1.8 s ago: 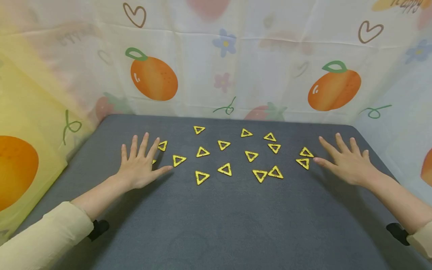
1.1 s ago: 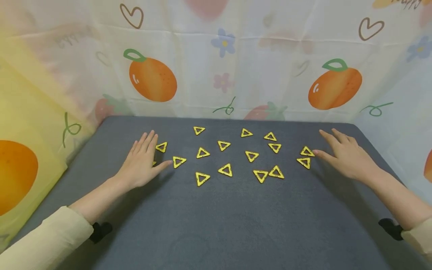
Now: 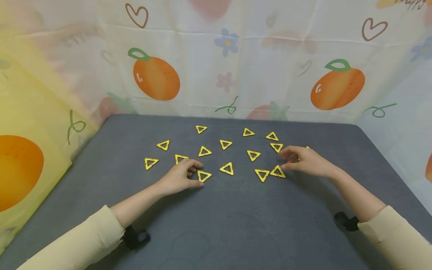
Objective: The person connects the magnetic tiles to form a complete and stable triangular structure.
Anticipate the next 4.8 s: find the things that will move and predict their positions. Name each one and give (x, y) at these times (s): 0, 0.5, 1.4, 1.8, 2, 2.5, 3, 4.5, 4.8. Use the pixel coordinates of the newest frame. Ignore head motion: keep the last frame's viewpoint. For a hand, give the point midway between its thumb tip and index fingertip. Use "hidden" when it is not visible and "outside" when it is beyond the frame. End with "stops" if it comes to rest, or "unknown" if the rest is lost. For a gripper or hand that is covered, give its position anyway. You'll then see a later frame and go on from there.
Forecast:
yellow and red triangular magnetic tile: (204, 176) (204, 176) (204, 175) (206, 176) (211, 181) (234, 195) (241, 204) stops
left hand: (199, 174) (199, 176) (199, 175) (202, 175) (208, 177) (231, 191) (238, 199) (234, 203) (234, 203)
right hand: (275, 161) (274, 168) (273, 170) (273, 170) (273, 170) (274, 170) (274, 170) (273, 169) (274, 166)

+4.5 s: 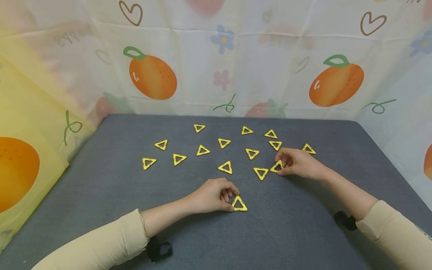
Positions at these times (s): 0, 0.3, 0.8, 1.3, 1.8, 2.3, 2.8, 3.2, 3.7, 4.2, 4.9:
yellow and red triangular magnetic tile: (277, 167) (278, 165) (263, 171) (249, 192) (248, 196) (246, 198) (244, 198) stops
left hand: (232, 202) (233, 202) (232, 202) (233, 203) (232, 203) (233, 203) (232, 204) (232, 204) (231, 203) (230, 203) (228, 192)
right hand: (272, 167) (273, 164) (261, 168) (248, 186) (247, 191) (246, 195) (239, 199) (237, 203) stops

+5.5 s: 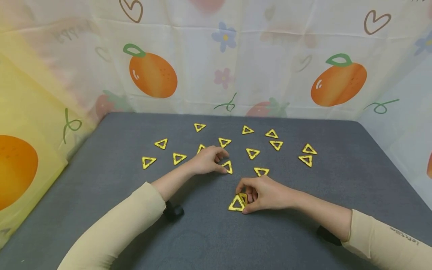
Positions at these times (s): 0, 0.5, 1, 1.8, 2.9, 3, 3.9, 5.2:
yellow and red triangular magnetic tile: (227, 167) (227, 167) (226, 167) (224, 172) (229, 197) (229, 197) (232, 196) (234, 191)
left hand: (224, 163) (225, 164) (224, 164) (223, 168) (226, 196) (226, 197) (230, 199) (232, 192)
right hand: (235, 203) (235, 203) (235, 203) (235, 203) (235, 203) (235, 203) (234, 202) (232, 192)

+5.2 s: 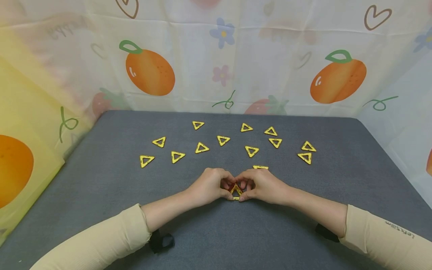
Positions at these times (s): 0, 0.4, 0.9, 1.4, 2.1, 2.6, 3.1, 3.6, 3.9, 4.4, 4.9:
yellow and red triangular magnetic tile: (146, 160) (146, 160) (146, 160) (146, 160) (146, 160) (144, 159) (148, 158) (161, 157) (174, 160) (202, 170) (227, 184)
left hand: (230, 191) (230, 191) (209, 166) (156, 142) (144, 160) (143, 161) (146, 155) (161, 161) (173, 164) (199, 172) (222, 183)

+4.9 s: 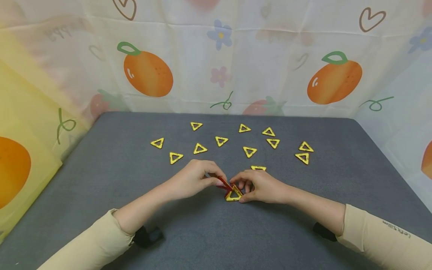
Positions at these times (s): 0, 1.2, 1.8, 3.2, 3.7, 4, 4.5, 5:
yellow and red triangular magnetic tile: (234, 196) (236, 197) hidden hidden (236, 197) (235, 197) (214, 176) (169, 158)
yellow and red triangular magnetic tile: (238, 191) (239, 192) (239, 191) (238, 189) (238, 190) (236, 188) (216, 168) (173, 151)
yellow and red triangular magnetic tile: (229, 192) hidden hidden (232, 188) (232, 188) (231, 188) (210, 167) (167, 150)
yellow and red triangular magnetic tile: (225, 184) (235, 195) (235, 194) (234, 192) (235, 193) (234, 191) (213, 171) (168, 155)
left hand: (221, 183) (230, 192) (228, 192) (229, 197) (228, 197) (227, 194) (206, 173) (163, 155)
right hand: (230, 192) (232, 191) (234, 196) (233, 193) (235, 192) (233, 191) (213, 173) (171, 158)

